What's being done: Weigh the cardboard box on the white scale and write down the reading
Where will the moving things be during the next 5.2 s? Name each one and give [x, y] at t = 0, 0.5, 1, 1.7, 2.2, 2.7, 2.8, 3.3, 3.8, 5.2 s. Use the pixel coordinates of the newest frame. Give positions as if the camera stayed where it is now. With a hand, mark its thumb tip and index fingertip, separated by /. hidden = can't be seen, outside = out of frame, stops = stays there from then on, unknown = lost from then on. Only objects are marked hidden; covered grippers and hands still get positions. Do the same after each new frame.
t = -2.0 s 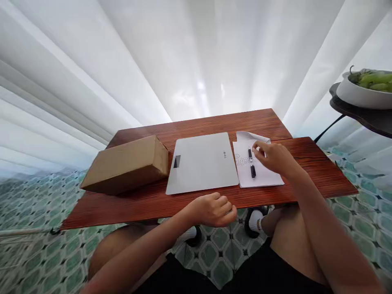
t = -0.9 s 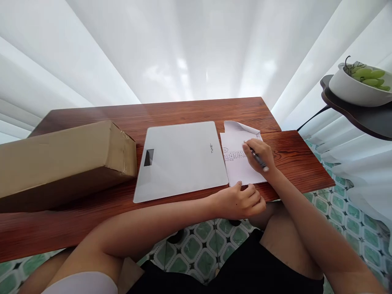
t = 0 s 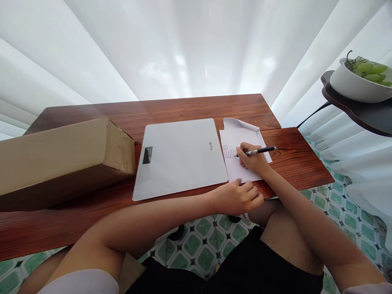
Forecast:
black and silver pen: [256, 152] [256, 151] [257, 152] [270, 147] [242, 148] stops
left hand: [253, 198]/[255, 196] [253, 197]/[255, 196] [252, 197]/[254, 196] [253, 196]/[253, 196] [252, 195]/[253, 197] [254, 197]/[253, 196] [255, 199]/[255, 196] [254, 215]/[253, 207] [219, 225]/[217, 217] [123, 199]/[129, 206]
right hand: [235, 148]/[243, 157] [236, 148]/[244, 157] [237, 148]/[244, 157] [254, 134]/[257, 135] [251, 144]/[247, 138] [243, 140]/[243, 146] [234, 145]/[238, 155] [220, 168]/[227, 176] [211, 182]/[221, 185] [203, 198]/[216, 202]

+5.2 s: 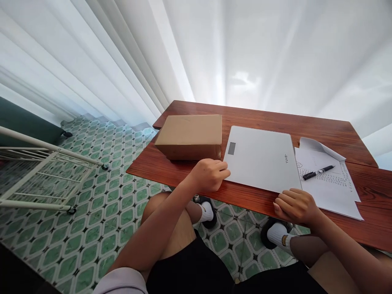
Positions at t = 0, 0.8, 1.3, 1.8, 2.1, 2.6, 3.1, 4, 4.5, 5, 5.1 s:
brown cardboard box: [191, 136] [191, 136] [191, 136] [194, 137] [194, 137] [192, 136] [197, 128] [249, 128] [271, 133] [282, 141] [282, 141]
left hand: [218, 172]/[220, 178] [190, 152]/[202, 156] [154, 138]/[148, 123] [163, 138]/[162, 131] [161, 138]/[165, 131] [158, 138]/[161, 130] [161, 137]/[163, 126] [206, 136]/[212, 120] [218, 141]/[230, 126] [227, 148]/[241, 132] [228, 148]/[242, 132]
right hand: [274, 201]/[284, 210] [246, 185]/[255, 190] [217, 150]/[230, 128] [211, 151]/[217, 137] [213, 151]/[217, 142] [212, 150]/[215, 140] [223, 147]/[224, 138] [277, 158]/[277, 146] [305, 160]/[302, 142] [314, 167]/[312, 147] [315, 168]/[313, 147]

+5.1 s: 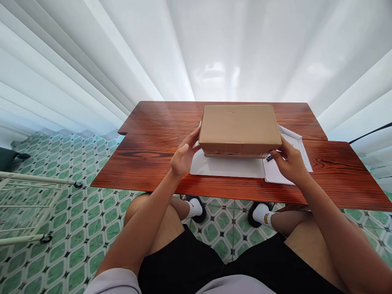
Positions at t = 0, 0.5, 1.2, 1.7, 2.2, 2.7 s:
left hand: [187, 144]/[200, 127] [189, 146]/[201, 129] [191, 148]/[191, 134] [238, 209]/[226, 207] [235, 203]/[226, 203] [232, 203]/[226, 203]
right hand: [270, 150]/[268, 131] [268, 152]/[268, 132] [310, 134]/[283, 149] [247, 180]/[254, 187] [231, 176]/[246, 185] [228, 177]/[243, 187]

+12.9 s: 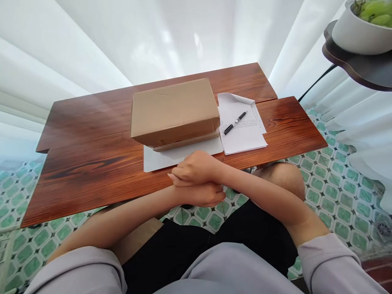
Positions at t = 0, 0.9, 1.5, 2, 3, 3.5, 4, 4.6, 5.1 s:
brown cardboard box: [176, 113] [176, 113] [174, 113] [175, 119] [103, 114] [41, 129] [37, 136] [66, 130] [49, 147]
left hand: [223, 192]/[214, 191] [139, 133]/[117, 114] [141, 145]/[129, 118] [144, 136]/[147, 127] [9, 155]/[43, 128] unknown
right hand: [168, 177]/[182, 178] [201, 110]/[198, 96] [220, 119]/[212, 106] [213, 118]/[210, 118] [132, 121]/[143, 119] [90, 127]/[107, 124] [84, 138]/[95, 135] [86, 139]/[92, 136] [93, 144]/[99, 140]

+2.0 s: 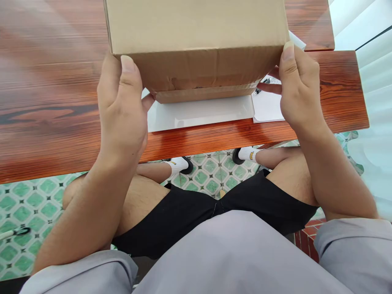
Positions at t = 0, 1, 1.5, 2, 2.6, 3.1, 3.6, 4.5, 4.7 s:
brown cardboard box: [199, 37] outside outside outside outside outside outside stops

